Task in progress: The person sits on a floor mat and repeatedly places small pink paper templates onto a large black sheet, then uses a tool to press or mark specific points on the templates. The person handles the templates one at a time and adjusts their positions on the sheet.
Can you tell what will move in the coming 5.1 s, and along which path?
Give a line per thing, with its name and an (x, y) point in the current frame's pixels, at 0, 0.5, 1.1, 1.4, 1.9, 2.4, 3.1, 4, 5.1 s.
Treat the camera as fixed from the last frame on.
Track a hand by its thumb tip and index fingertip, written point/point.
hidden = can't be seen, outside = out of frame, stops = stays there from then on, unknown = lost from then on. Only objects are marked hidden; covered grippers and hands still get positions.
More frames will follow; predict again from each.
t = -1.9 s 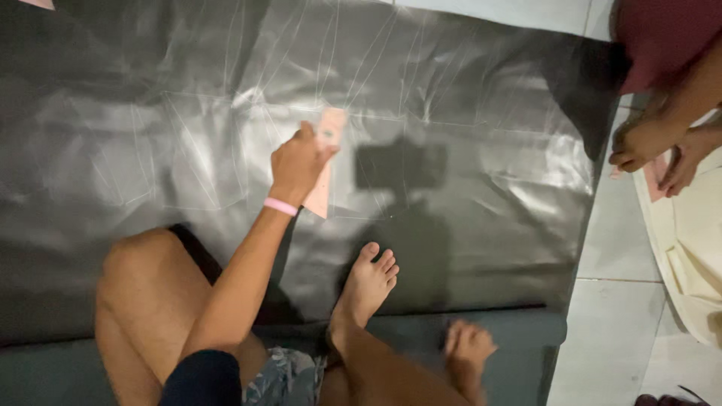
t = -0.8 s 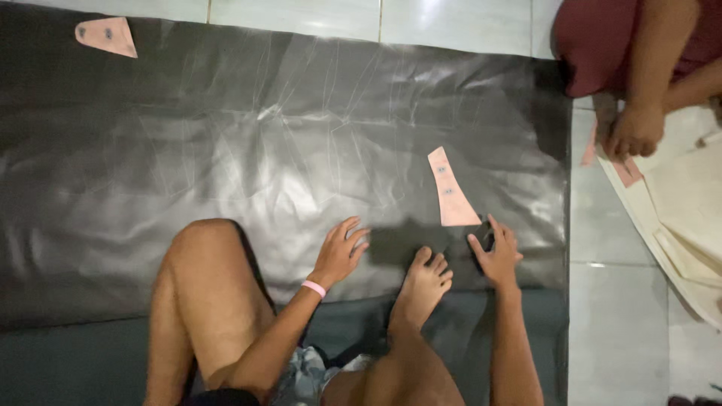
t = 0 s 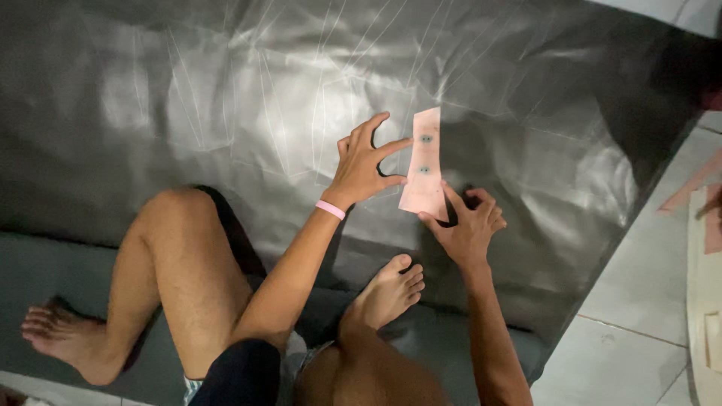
long tapered pink paper template: (425, 167) (423, 165) (423, 161) (425, 162) (436, 164) (434, 166) (437, 178) (433, 170) (430, 174)
thin metal marking tool: hidden hidden hidden hidden hidden hidden (460, 239) (446, 182) (438, 145)
left hand: (405, 188)/(411, 145) (400, 187)/(405, 142) (402, 190)/(404, 139) (408, 183)/(410, 146) (430, 203)/(436, 184) (427, 201)/(444, 182) (412, 210)/(439, 204) (412, 206)/(440, 200) (424, 191)/(445, 179)
right hand: (421, 216)/(445, 187) (419, 210)/(444, 181) (417, 210)/(442, 179) (448, 196)/(469, 164) (424, 211)/(412, 206) (443, 121)/(426, 115) (475, 257)/(462, 241) (461, 192)/(452, 186) (457, 148)/(447, 147)

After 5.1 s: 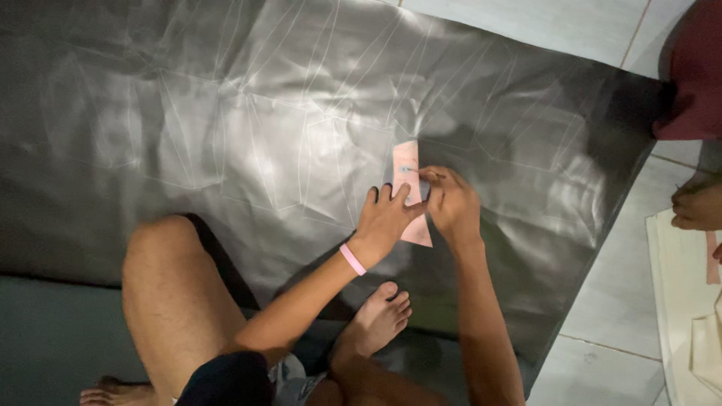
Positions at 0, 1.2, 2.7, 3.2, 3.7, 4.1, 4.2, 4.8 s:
long tapered pink paper template: (408, 194) (441, 189) (442, 187) (439, 186) (445, 195) (452, 197) (451, 195) (449, 185)
thin metal marking tool: (416, 170) hidden hidden hidden hidden hidden hidden (483, 157)
left hand: (404, 214)/(424, 202) (428, 227)/(424, 175) (430, 227)/(425, 172) (431, 228)/(423, 172) (445, 236)/(458, 222) (451, 242)/(467, 224) (453, 244)/(463, 220) (454, 217)/(457, 200)
right hand: (435, 174)/(425, 172) (443, 237)/(460, 199) (441, 235)/(460, 198) (443, 233)/(460, 197) (452, 243)/(443, 231) (453, 241)/(448, 232) (455, 225)/(451, 216) (498, 170)/(483, 158)

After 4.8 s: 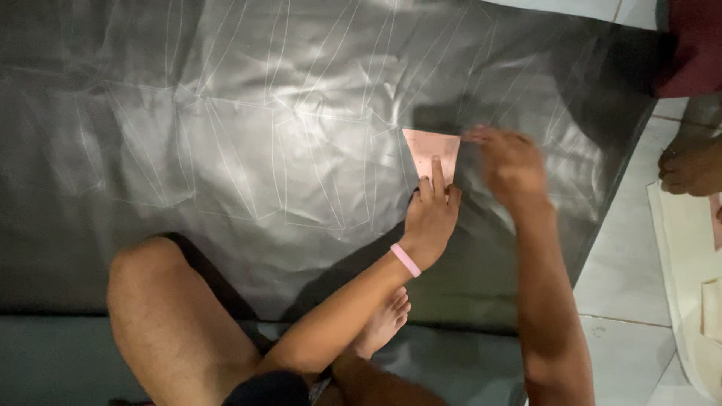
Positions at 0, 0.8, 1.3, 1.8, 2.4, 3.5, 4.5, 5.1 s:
long tapered pink paper template: (434, 169) (439, 164) (441, 168) (441, 166) (435, 183) (480, 204) stops
thin metal marking tool: (465, 136) (452, 231) (456, 205) (452, 171) hidden hidden hidden hidden
left hand: (444, 203)/(445, 184) (433, 210)/(446, 180) (440, 215)/(437, 157) (435, 215)/(437, 156) (426, 181)/(427, 162) (453, 230)/(455, 186) (460, 230)/(461, 186) (459, 228)/(463, 186)
right hand: (483, 148)/(464, 138) (477, 242)/(466, 233) (480, 214)/(471, 206) (478, 182)/(469, 175) (582, 234)/(565, 228) (483, 253)/(504, 225) stops

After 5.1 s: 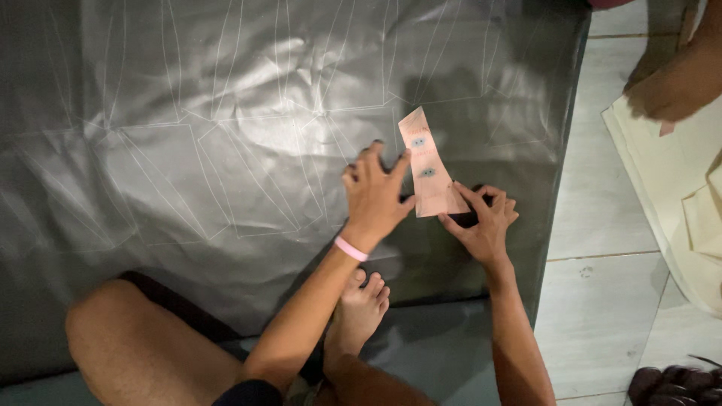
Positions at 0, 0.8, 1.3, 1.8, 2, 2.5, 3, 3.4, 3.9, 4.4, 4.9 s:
long tapered pink paper template: (429, 169) (433, 176) (434, 172) (434, 167) (431, 168) (428, 162) (424, 159) (422, 163) (418, 164) (391, 164) (436, 176)
thin metal marking tool: hidden hidden (420, 137) (464, 201) (481, 226) (459, 198) (436, 168) (433, 173) (418, 143) hidden hidden
left hand: (413, 200)/(409, 157) (440, 217)/(456, 204) (438, 209)/(451, 173) (429, 197)/(446, 182) (425, 200)/(441, 180) (421, 197)/(435, 180) (412, 199)/(429, 184) (411, 196)/(430, 180) (415, 193)/(434, 174) (394, 173)/(381, 149) (415, 214)/(410, 178)
right hand: (442, 218)/(459, 189) (442, 228)/(425, 223) (446, 151)/(429, 137) (472, 191)/(458, 166) (495, 241)/(483, 228) (504, 222)/(488, 210) (460, 181)/(450, 171) (454, 172)/(444, 166) (440, 148)/(431, 146) (509, 159)/(495, 154) (434, 239)/(461, 196)

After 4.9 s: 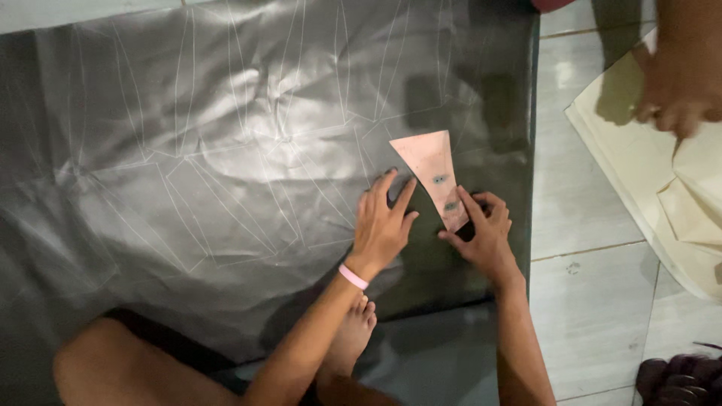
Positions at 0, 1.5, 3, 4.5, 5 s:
long tapered pink paper template: (434, 175) (437, 165) (431, 162) (435, 162) (423, 162)
left hand: (417, 214)/(409, 179) (419, 214)/(416, 173) (417, 213)/(413, 172) (470, 233)/(472, 211) (462, 210)/(460, 189)
right hand: (438, 238)/(461, 192) (455, 225)/(466, 196) (452, 222)/(461, 193) (455, 224)/(443, 216) (426, 147)/(409, 139)

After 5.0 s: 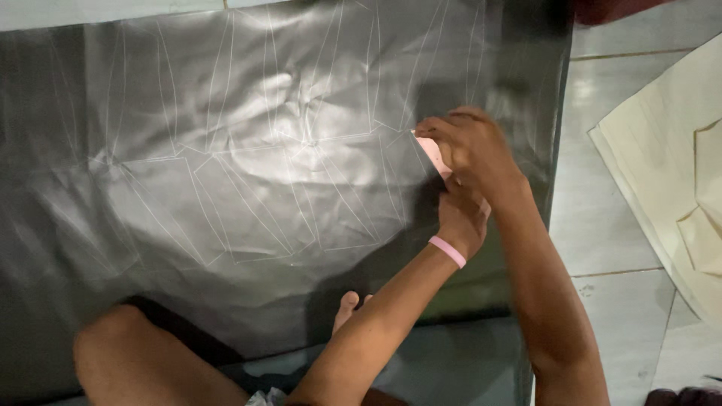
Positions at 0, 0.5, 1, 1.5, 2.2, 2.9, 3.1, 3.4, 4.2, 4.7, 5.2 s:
long tapered pink paper template: (438, 160) (455, 160) (452, 154) (451, 151) (449, 153) (310, 186) (233, 223) (237, 241) (378, 218) (241, 130) (206, 220)
thin metal marking tool: hidden (490, 123) (503, 219) (490, 213) (483, 191) hidden hidden hidden hidden hidden hidden
left hand: (476, 212)/(474, 189) (471, 194)/(471, 172) (470, 206)/(469, 166) (471, 204)/(471, 168) (468, 206)/(470, 160) (344, 190)/(310, 173) (248, 217)/(218, 218) (240, 244)/(217, 241) (389, 255)/(415, 229) (241, 174)/(265, 146) (12, 211)/outside
right hand: (443, 144)/(426, 136) (509, 129)/(501, 126) (529, 231)/(516, 225) (511, 221)/(498, 215) (510, 199)/(500, 193) (530, 246)/(528, 246) (504, 257)/(513, 252) (514, 252)/(520, 253) (520, 258)/(529, 252) unknown

